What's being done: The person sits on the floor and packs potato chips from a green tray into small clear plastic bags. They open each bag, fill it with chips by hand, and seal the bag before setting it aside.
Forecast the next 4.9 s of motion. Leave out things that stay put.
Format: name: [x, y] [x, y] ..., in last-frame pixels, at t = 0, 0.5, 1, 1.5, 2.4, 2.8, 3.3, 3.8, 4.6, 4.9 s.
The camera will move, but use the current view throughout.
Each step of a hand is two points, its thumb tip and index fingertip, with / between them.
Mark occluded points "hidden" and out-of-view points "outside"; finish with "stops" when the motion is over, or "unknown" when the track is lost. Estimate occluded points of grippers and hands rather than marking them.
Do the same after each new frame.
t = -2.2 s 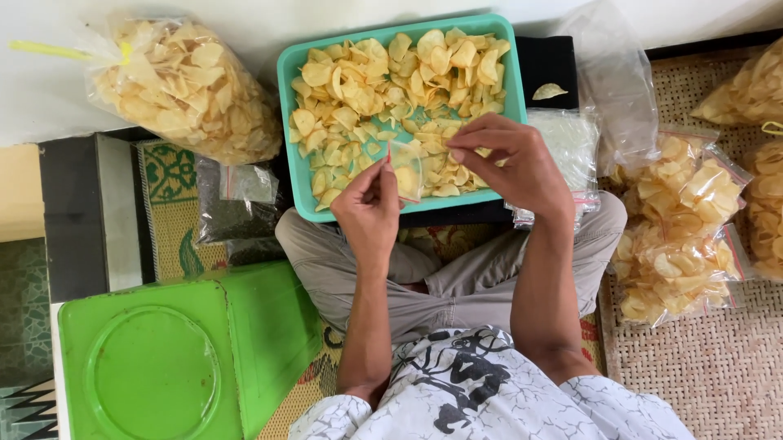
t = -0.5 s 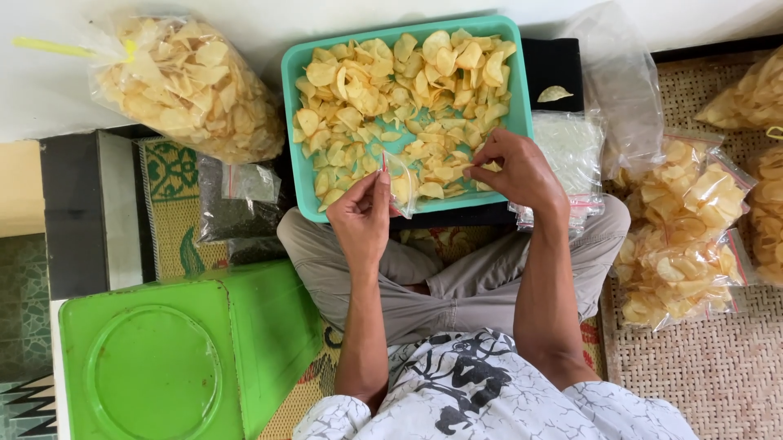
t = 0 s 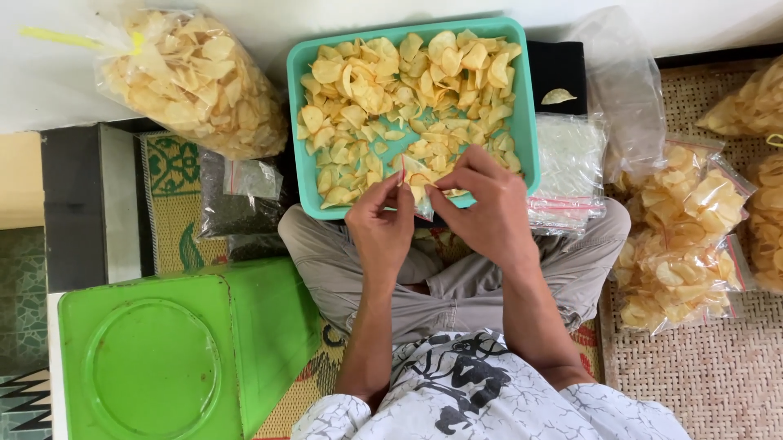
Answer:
small clear zip bag with red seal: [417, 186] [424, 180] [403, 177] [406, 171] [406, 179] [406, 179] [425, 182] [431, 183] [430, 185] [424, 184]
large round potato chip: hidden hidden hidden hidden [446, 136] [443, 130] [435, 174] [437, 181] [432, 181] [423, 181]
left hand: [402, 185]/[403, 172] [411, 184]/[414, 173] [391, 180]/[394, 169] [393, 168]/[394, 159] [394, 173]/[395, 167] [398, 175]/[397, 168] [410, 178]/[408, 163] stops
right hand: [429, 187]/[438, 189] [420, 186]/[426, 188] [410, 180]/[404, 176] [432, 106]/[448, 115] [458, 150]/[463, 141] [455, 144]/[463, 135] [444, 185]/[460, 181] [434, 185]/[448, 185] [431, 189]/[436, 183] [430, 185]/[432, 186]

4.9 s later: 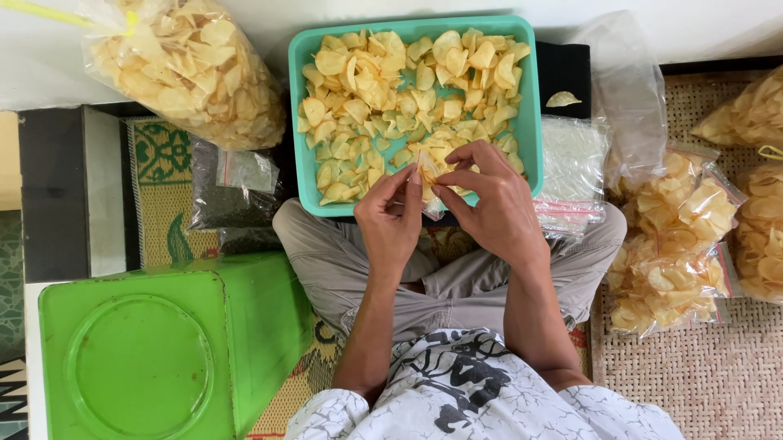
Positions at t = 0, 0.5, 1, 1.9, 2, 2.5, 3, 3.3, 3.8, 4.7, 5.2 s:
small clear zip bag with red seal: [432, 185] [438, 182] [435, 176] [401, 179] [402, 180] [402, 180] [410, 180] [416, 183] [426, 186] [386, 173] [391, 173]
pale yellow potato chip: hidden hidden hidden hidden hidden [443, 177] [419, 179] [421, 180] hidden hidden hidden
left hand: [415, 178]/[416, 166] [416, 172]/[422, 157] [416, 169]/[421, 155] [386, 170]/[390, 162] [386, 172]/[392, 162] [385, 171]/[391, 166] [392, 173]/[395, 162] [402, 173]/[403, 161] [425, 178]/[428, 168] [366, 169]/[370, 161] [373, 168]/[375, 162]
right hand: [438, 186]/[440, 187] [448, 178]/[453, 187] [442, 177]/[449, 179] [440, 175]/[446, 180] [438, 179]/[445, 187] [430, 183]/[442, 175] [414, 191]/[423, 184] [414, 190]/[425, 184] [425, 185]/[435, 191] [452, 187]/[453, 178] [457, 173]/[461, 168]

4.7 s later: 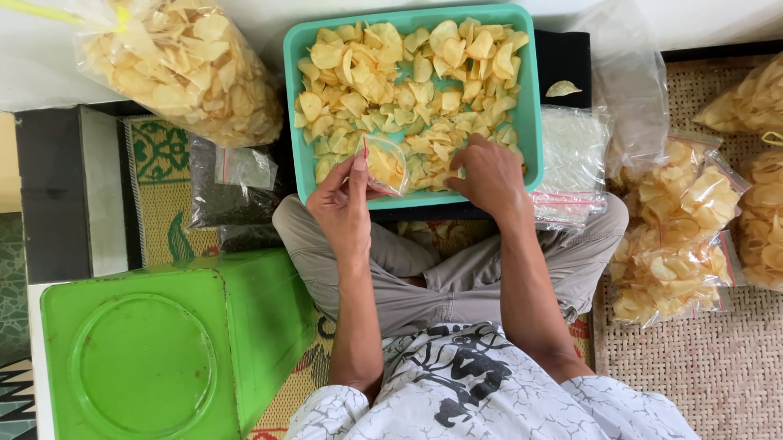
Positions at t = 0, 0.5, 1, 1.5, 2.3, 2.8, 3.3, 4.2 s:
small clear zip bag with red seal: [384, 166] [389, 166] [390, 169] [404, 172] [408, 171] [419, 171] [406, 172] [409, 167]
pale yellow potato chip: hidden hidden hidden [446, 156] [411, 169] [420, 166] [406, 165] hidden
left hand: [364, 162]/[368, 154] [371, 162]/[373, 155] [372, 164]/[376, 160] [387, 166]/[390, 158] [390, 166]/[393, 157] [401, 168]/[403, 153] [388, 165]/[391, 154] [391, 162]/[396, 150]
right hand: [451, 180]/[453, 170] [456, 166]/[461, 161] [441, 163]/[448, 138] [445, 162]/[448, 152] [418, 165]/[425, 161] [424, 169]/[426, 177] [408, 159]/[409, 168] [412, 184]/[408, 185]

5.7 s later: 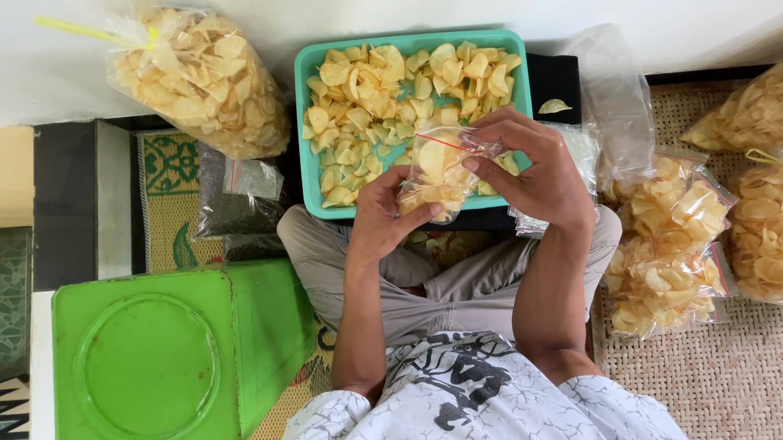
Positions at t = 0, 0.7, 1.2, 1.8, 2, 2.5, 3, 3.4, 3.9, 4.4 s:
small clear zip bag with red seal: [439, 174] [440, 170] [441, 169] [434, 178] [433, 179] [435, 180] [438, 185] [441, 189] [448, 193] [442, 190]
left hand: [441, 205]/[428, 175] [422, 202]/[427, 177] [450, 214]/[440, 163] [434, 203]/[438, 169] [450, 208]/[440, 159] [444, 210]/[431, 169] [446, 209]/[433, 170] [454, 205]/[444, 172] [443, 193]/[443, 188] [439, 179]/[442, 181]
right hand: [462, 160]/[469, 149] [469, 152]/[464, 155] [472, 152]/[465, 155] [463, 160]/[456, 166] [465, 159]/[457, 166] [465, 149]/[461, 162] [460, 185]/[463, 181] [441, 178]/[439, 174] [449, 179]/[441, 176] [467, 184]/[467, 181]

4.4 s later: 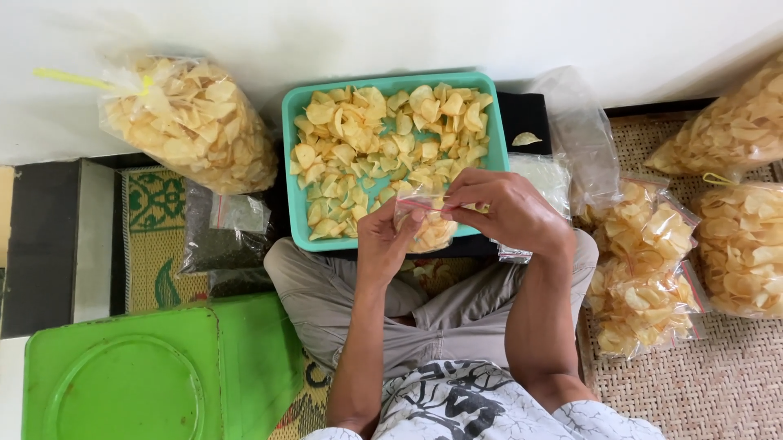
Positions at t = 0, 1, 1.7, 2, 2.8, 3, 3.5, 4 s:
small clear zip bag with red seal: [426, 221] [392, 193] [423, 197] [425, 198] [437, 201] [441, 201] [438, 199] [418, 200]
pointed potato chip: hidden hidden hidden hidden [472, 183] [482, 176] [452, 203] hidden
left hand: [423, 212]/[426, 213] [386, 199]/[395, 217] [416, 206]/[419, 221] [419, 207]/[424, 223] [431, 208]/[435, 223] [433, 207]/[437, 225] [443, 215]/[447, 230] [411, 202]/[400, 212]
right hand: [449, 216]/[449, 212] [418, 238]/[407, 201] [475, 212]/[484, 202] [473, 206]/[477, 199] [473, 192]/[479, 185] [478, 182]/[488, 180] [447, 204]/[455, 198] [427, 202]/[422, 200]

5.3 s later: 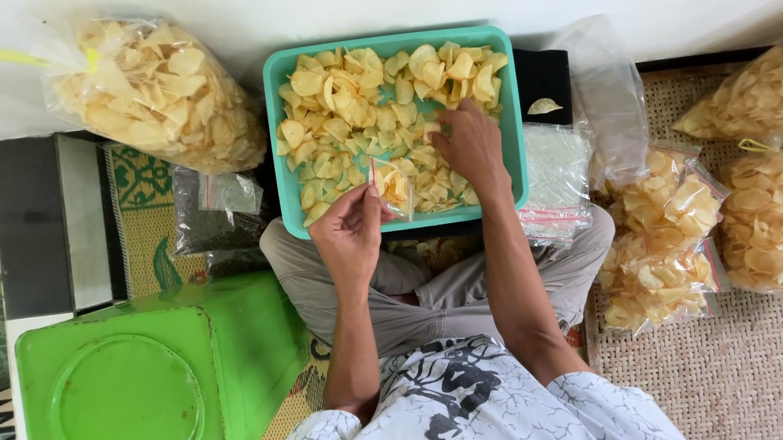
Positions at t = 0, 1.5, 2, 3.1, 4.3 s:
small clear zip bag with red seal: [391, 188] [394, 195] [399, 198] [351, 199] [353, 200]
left hand: [374, 192]/[378, 187] [382, 199]/[384, 194] [386, 205]/[389, 197] [333, 204]/[335, 198] [337, 205]/[338, 200]
right hand: [434, 136]/[440, 124] [412, 204]/[418, 210] [406, 199]/[412, 206] [382, 155]/[391, 128] [398, 158]/[401, 147]

